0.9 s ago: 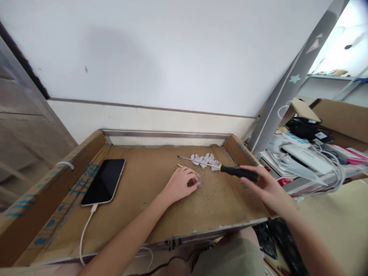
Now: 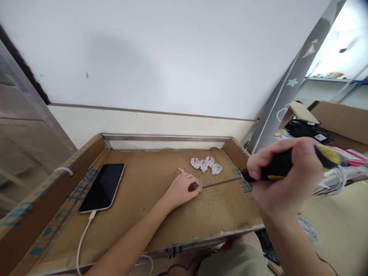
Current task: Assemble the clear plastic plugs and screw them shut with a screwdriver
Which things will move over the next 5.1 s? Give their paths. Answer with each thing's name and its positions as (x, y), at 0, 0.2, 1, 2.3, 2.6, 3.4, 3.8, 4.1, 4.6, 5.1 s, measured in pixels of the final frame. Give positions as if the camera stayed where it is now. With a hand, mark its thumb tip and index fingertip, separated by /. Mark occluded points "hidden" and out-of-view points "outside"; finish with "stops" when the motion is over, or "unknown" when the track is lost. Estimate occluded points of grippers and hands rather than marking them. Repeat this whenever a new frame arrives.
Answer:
black and yellow screwdriver: (247, 176) (245, 172) (245, 170) (241, 167) (236, 159) (232, 146) (226, 144) (231, 150) (230, 154) (230, 149)
right hand: (298, 140)/(282, 156) (291, 135)/(278, 151) (288, 132)/(274, 148) (274, 130)/(272, 140) (257, 120)/(258, 129) (265, 118)/(241, 124) (233, 117)/(237, 107) (249, 117)/(240, 124) (238, 119)/(236, 123) (238, 140)/(232, 126)

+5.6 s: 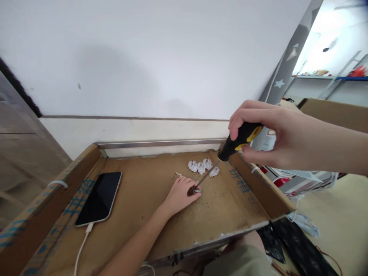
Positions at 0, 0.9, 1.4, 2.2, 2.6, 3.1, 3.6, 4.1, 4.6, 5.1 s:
black and yellow screwdriver: (224, 154) (222, 155) (220, 156) (217, 152) (212, 156) (219, 155) (218, 153) (222, 155) (223, 154) (226, 153)
right hand: (245, 153)/(234, 143) (239, 153)/(229, 144) (238, 154)/(229, 144) (214, 136)/(215, 129) (216, 149)/(208, 137) (223, 141)/(219, 137) (229, 149)/(218, 136) (233, 149)/(220, 136) (235, 152)/(220, 133) (240, 152)/(230, 141)

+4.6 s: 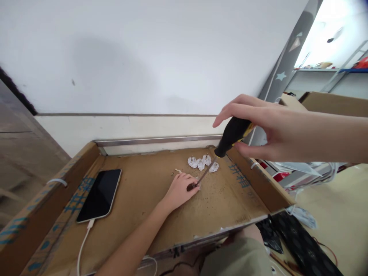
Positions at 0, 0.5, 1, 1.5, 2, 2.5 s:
right hand: (234, 148)/(218, 130) (239, 149)/(228, 137) (234, 149)/(223, 138) (233, 147)/(219, 136) (232, 146)/(218, 135) (235, 146)/(222, 136)

